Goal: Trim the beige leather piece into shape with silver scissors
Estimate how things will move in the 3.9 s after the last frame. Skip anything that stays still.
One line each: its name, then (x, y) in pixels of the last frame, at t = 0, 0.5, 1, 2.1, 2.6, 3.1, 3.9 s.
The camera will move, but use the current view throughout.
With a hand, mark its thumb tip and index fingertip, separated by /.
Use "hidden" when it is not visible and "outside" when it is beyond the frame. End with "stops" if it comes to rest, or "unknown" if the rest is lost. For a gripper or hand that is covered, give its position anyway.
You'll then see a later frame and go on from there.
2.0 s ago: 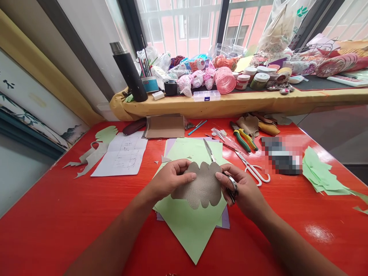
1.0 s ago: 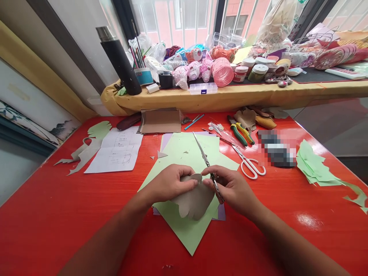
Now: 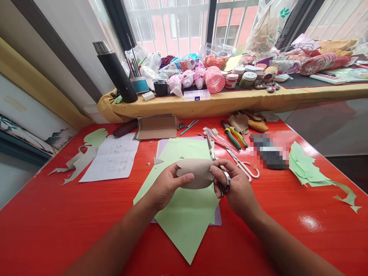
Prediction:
beige leather piece: (196, 172) (178, 165) (165, 160) (163, 146) (167, 148) stops
silver scissors: (214, 160) (199, 170) (194, 177) (189, 183) stops
left hand: (197, 174)/(197, 165) (181, 159)/(178, 159) (167, 150)/(166, 152) (164, 137)/(165, 142) (166, 138)/(170, 144) stops
right hand: (210, 167)/(212, 170) (196, 182)/(194, 177) (203, 193)/(192, 169) (200, 204)/(187, 178) stops

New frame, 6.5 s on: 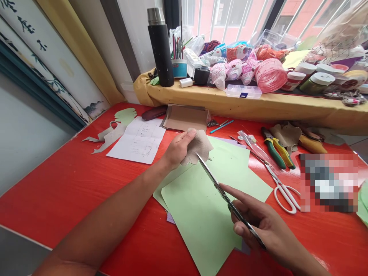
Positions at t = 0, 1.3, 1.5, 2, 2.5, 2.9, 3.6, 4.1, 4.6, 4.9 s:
beige leather piece: (199, 146) (197, 138) (199, 139) (203, 141) (204, 145) (203, 145) (202, 144) (197, 139) (220, 159) (231, 171)
silver scissors: (223, 194) (233, 189) (233, 189) (234, 188) (234, 188) (233, 187) (232, 188) (231, 184) (247, 178) (252, 181)
left hand: (198, 128)/(194, 142) (202, 132)/(196, 130) (206, 135)/(198, 131) (209, 140)/(202, 134) (212, 144)/(204, 138) (213, 144)/(203, 138) (212, 143)/(202, 138) (208, 138)/(196, 133) (231, 157)/(217, 147) (241, 174)/(228, 162)
right hand: (232, 220)/(217, 187) (247, 215)/(226, 178) (246, 216)/(225, 179) (246, 214)/(225, 177) (240, 211)/(225, 177) (238, 208)/(226, 178) (234, 205)/(224, 178) (237, 209)/(222, 184) (247, 188)/(237, 186) (250, 189)/(238, 185)

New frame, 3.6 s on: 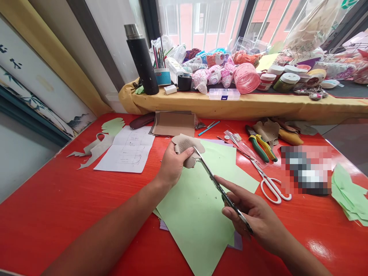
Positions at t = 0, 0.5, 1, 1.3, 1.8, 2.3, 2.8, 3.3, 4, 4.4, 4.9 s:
beige leather piece: (188, 148) (183, 143) (205, 161) (216, 171) (217, 170) (217, 170) (217, 171) (216, 177) (214, 171) (215, 173) (228, 197)
silver scissors: (219, 186) (217, 183) (232, 176) (236, 178) (236, 178) (237, 180) (236, 180) (236, 180) (237, 176) (241, 174) (237, 180)
left hand: (196, 146)/(188, 142) (192, 142)/(182, 138) (213, 157)/(202, 149) (224, 172)/(213, 162) (226, 175)/(216, 166) (227, 178)/(217, 176) (229, 179)/(219, 176) (229, 179)/(221, 175) (229, 170)/(218, 168) (227, 173)/(218, 169) (236, 187)/(233, 171)
right hand: (220, 203)/(212, 178) (223, 206)/(210, 184) (231, 185)/(225, 184) (233, 185)/(225, 183) (231, 185)/(227, 187) (230, 187)/(227, 188) (230, 187)/(227, 189) (227, 187)/(225, 189) (226, 186)/(230, 191) (237, 180)/(228, 177) (235, 197)/(233, 196)

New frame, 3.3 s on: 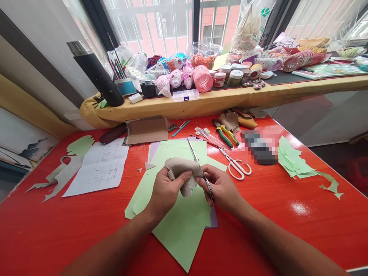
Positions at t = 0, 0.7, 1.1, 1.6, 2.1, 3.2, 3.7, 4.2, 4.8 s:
beige leather piece: (185, 171) (180, 166) (183, 167) (193, 185) (188, 194) (180, 166) (175, 167) (173, 170) (172, 172)
silver scissors: (201, 169) (202, 166) (204, 163) (199, 168) (201, 167) (194, 173) (190, 175) (189, 175) (187, 176)
left hand: (193, 170)/(189, 168) (189, 162)/(185, 163) (190, 165)/(187, 164) (196, 175)/(195, 162) (198, 180)/(195, 183) (173, 149)/(173, 152) (171, 148)/(173, 152) (172, 148)/(171, 153) (171, 149)/(172, 156)
right hand: (193, 177)/(195, 180) (193, 176)/(200, 180) (199, 169)/(197, 168) (196, 183)/(200, 183) (196, 177)/(197, 180) (191, 196)/(186, 169) (188, 204)/(183, 170) (189, 203)/(183, 168) (189, 201)/(183, 170)

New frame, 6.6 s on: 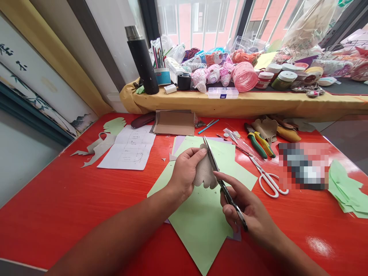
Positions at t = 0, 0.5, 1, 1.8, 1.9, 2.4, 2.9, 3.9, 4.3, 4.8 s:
beige leather piece: (204, 169) (203, 172) (203, 173) (204, 172) (204, 172) (199, 170) (197, 169) stops

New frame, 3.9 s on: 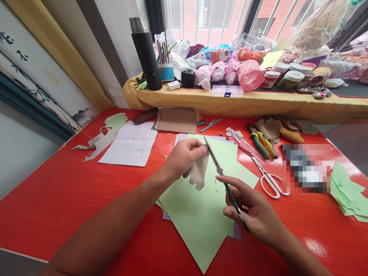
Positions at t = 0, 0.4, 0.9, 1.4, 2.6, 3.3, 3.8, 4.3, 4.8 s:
beige leather piece: (198, 169) (198, 169) (198, 169) (198, 169) (196, 169) (194, 169) (194, 169) (203, 170) (227, 191)
silver scissors: (222, 176) (222, 176) (223, 176) (222, 176) (222, 176) (221, 176) (221, 177) (238, 168) (242, 171)
left hand: (209, 147)/(205, 152) (207, 147)/(204, 153) (208, 147)/(205, 153) (208, 147)/(204, 153) (207, 148)/(201, 154) (206, 150)/(202, 154) (205, 151)/(201, 155) (219, 147)/(209, 153) (242, 180)/(226, 177)
right hand: (220, 204)/(214, 179) (219, 203)/(213, 180) (222, 204)/(214, 180) (219, 204)/(213, 181) (222, 204)/(215, 182) (220, 206)/(214, 183) (218, 204)/(214, 185) (236, 176)/(227, 168) (240, 181)/(236, 184)

